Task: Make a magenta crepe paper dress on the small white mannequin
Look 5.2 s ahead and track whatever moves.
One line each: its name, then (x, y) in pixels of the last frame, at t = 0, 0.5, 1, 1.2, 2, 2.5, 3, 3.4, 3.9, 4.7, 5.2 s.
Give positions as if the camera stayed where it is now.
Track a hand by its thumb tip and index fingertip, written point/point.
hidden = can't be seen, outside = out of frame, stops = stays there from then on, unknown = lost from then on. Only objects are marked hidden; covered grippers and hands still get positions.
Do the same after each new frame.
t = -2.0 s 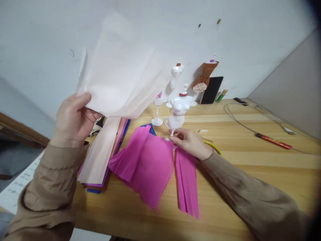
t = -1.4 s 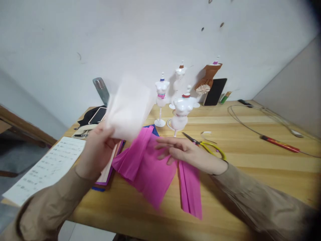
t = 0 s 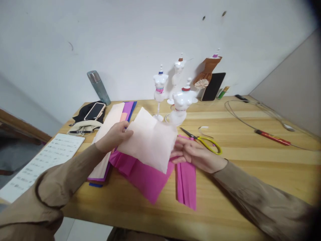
pale pink crepe paper sheet: (149, 141) (150, 139) (157, 149) (160, 143) (138, 127) (127, 130) (130, 125) (133, 121) (136, 111) stops
wide magenta crepe paper sheet: (145, 175) (145, 175) (145, 175) (145, 175) (145, 175) (145, 175) (145, 175) (145, 175) (145, 175) (143, 166) (134, 141)
stack of multicolored crepe paper: (111, 124) (111, 124) (111, 124) (111, 124) (110, 139) (106, 140) (104, 140) (107, 141) (104, 150) stops
left hand: (136, 135)/(135, 134) (136, 135)/(135, 133) (149, 159)/(148, 129) (169, 166)/(162, 132) (121, 136)/(119, 135) (115, 131)/(114, 132) (111, 131)/(109, 131) (119, 132)/(116, 134) (136, 140)/(124, 143) (140, 150)/(133, 144) (123, 129)/(121, 130)
right hand: (182, 149)/(167, 143) (165, 150)/(165, 146) (156, 159)/(153, 143) (163, 146)/(154, 146) (140, 134)/(137, 125) (129, 129)/(130, 123) unknown

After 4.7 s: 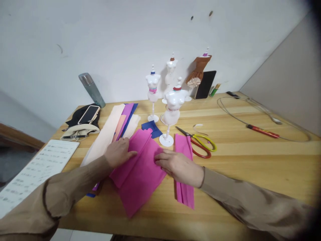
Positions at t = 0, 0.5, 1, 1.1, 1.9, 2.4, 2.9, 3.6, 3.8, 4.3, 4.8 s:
wide magenta crepe paper sheet: (139, 169) (128, 143) (123, 134) (121, 136) (110, 129) stops
narrow magenta crepe paper strip: (184, 184) (184, 184) (184, 184) (184, 184) (182, 168) (185, 170) (183, 157) (179, 125) (179, 127) (181, 119) (180, 127)
left hand: (136, 152)/(130, 146) (118, 132)/(116, 133) (121, 135)/(122, 129) (120, 137)/(123, 133) (148, 147)/(149, 149) (176, 158)/(175, 157) (169, 160)/(163, 157) (153, 122)/(152, 125) (146, 118)/(146, 123) (147, 117)/(146, 122) (136, 113)/(137, 117)
right hand: (160, 166)/(154, 168) (164, 160)/(154, 159) (173, 154)/(164, 154) (176, 152)/(168, 152) (180, 138)/(178, 141) (188, 146)/(192, 148) (189, 143)/(192, 142) (201, 114)/(201, 114) (202, 115)/(201, 116) (210, 107)/(210, 110) (204, 106)/(203, 116)

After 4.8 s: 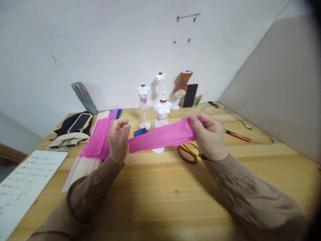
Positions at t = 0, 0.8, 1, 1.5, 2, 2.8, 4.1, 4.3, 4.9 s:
narrow magenta crepe paper strip: (163, 136) (154, 141) (162, 151) (156, 132) (157, 128) (151, 147) (166, 165) (177, 160) (166, 175)
scissors with red and yellow handles: (187, 151) (187, 151) (187, 151) (187, 151) (187, 151) (184, 146) (183, 154) (197, 148) (182, 156)
left hand: (128, 122)/(129, 126) (142, 130)/(141, 137) (149, 132)/(148, 135) (132, 119)/(133, 122) (132, 120)/(134, 121) (143, 132)/(143, 137) (161, 149)/(155, 156) (152, 143)/(156, 191) (167, 174)/(170, 162)
right hand: (187, 116)/(187, 125) (161, 143)/(164, 144) (164, 143)/(165, 146) (185, 131)/(189, 136) (188, 115)/(193, 123) (185, 146)/(189, 145) (166, 158)/(168, 142) (181, 160)/(177, 137) (166, 160)/(161, 151)

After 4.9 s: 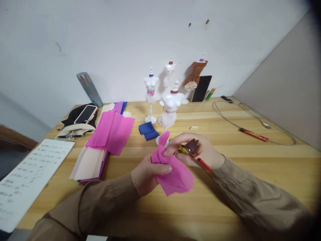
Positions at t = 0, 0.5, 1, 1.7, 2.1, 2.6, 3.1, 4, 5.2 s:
narrow magenta crepe paper strip: (173, 171) (148, 150) (149, 145) (146, 139) (147, 140) stops
scissors with red and yellow handles: (192, 152) (183, 141) (182, 143) (179, 153) (178, 153) (176, 153) (176, 153) stops
left hand: (175, 170)/(177, 157) (158, 151)/(153, 140) (153, 140)/(149, 136) (150, 135)/(147, 130) (153, 136)/(149, 132) (152, 136)/(149, 132) (153, 137)/(149, 133) (152, 137)/(149, 133) (156, 139)/(153, 136)
right hand: (173, 155)/(168, 145) (166, 151)/(168, 135) (172, 153)/(169, 142) (174, 159)/(163, 151) (171, 163)/(161, 153) (170, 162)/(161, 153) (167, 162)/(161, 153) (166, 158)/(163, 156) (166, 162)/(162, 159)

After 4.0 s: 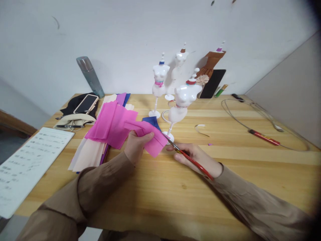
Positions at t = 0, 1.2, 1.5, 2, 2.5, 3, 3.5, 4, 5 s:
left hand: (157, 132)/(153, 128) (161, 135)/(157, 131) (160, 136)/(157, 131) (160, 136)/(157, 131) (160, 135)/(156, 133) (160, 134)/(157, 134) (160, 135)/(157, 134) (159, 135)/(156, 134) (161, 137)/(158, 135)
right hand: (171, 156)/(166, 153) (171, 160)/(165, 156) (171, 159)/(166, 156) (171, 160)/(163, 153) (170, 160)/(164, 155) (170, 160)/(163, 157) (170, 158)/(163, 159) (170, 157)/(164, 160) (172, 157)/(167, 159)

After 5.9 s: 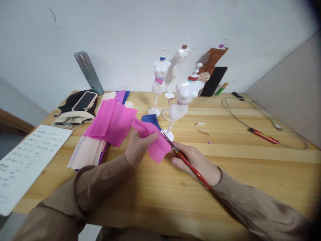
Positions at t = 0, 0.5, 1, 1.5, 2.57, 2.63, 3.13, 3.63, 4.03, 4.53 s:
narrow magenta crepe paper strip: (154, 140) (155, 141) (155, 142) (155, 141) (155, 142) (155, 142) (153, 140) (148, 135) (145, 131) (148, 134)
left hand: (161, 134)/(158, 133) (164, 137)/(161, 138) (163, 138)/(160, 139) (163, 137)/(159, 140) (162, 137)/(159, 139) (162, 138)/(159, 139) (160, 130)/(157, 134) unknown
right hand: (168, 158)/(163, 149) (166, 158)/(164, 149) (165, 158)/(166, 155) (166, 157)/(166, 157) (170, 155)/(170, 163) (170, 155)/(171, 164) (167, 157)/(165, 159) (168, 156)/(165, 159) (167, 157)/(166, 159) (168, 158)/(164, 155)

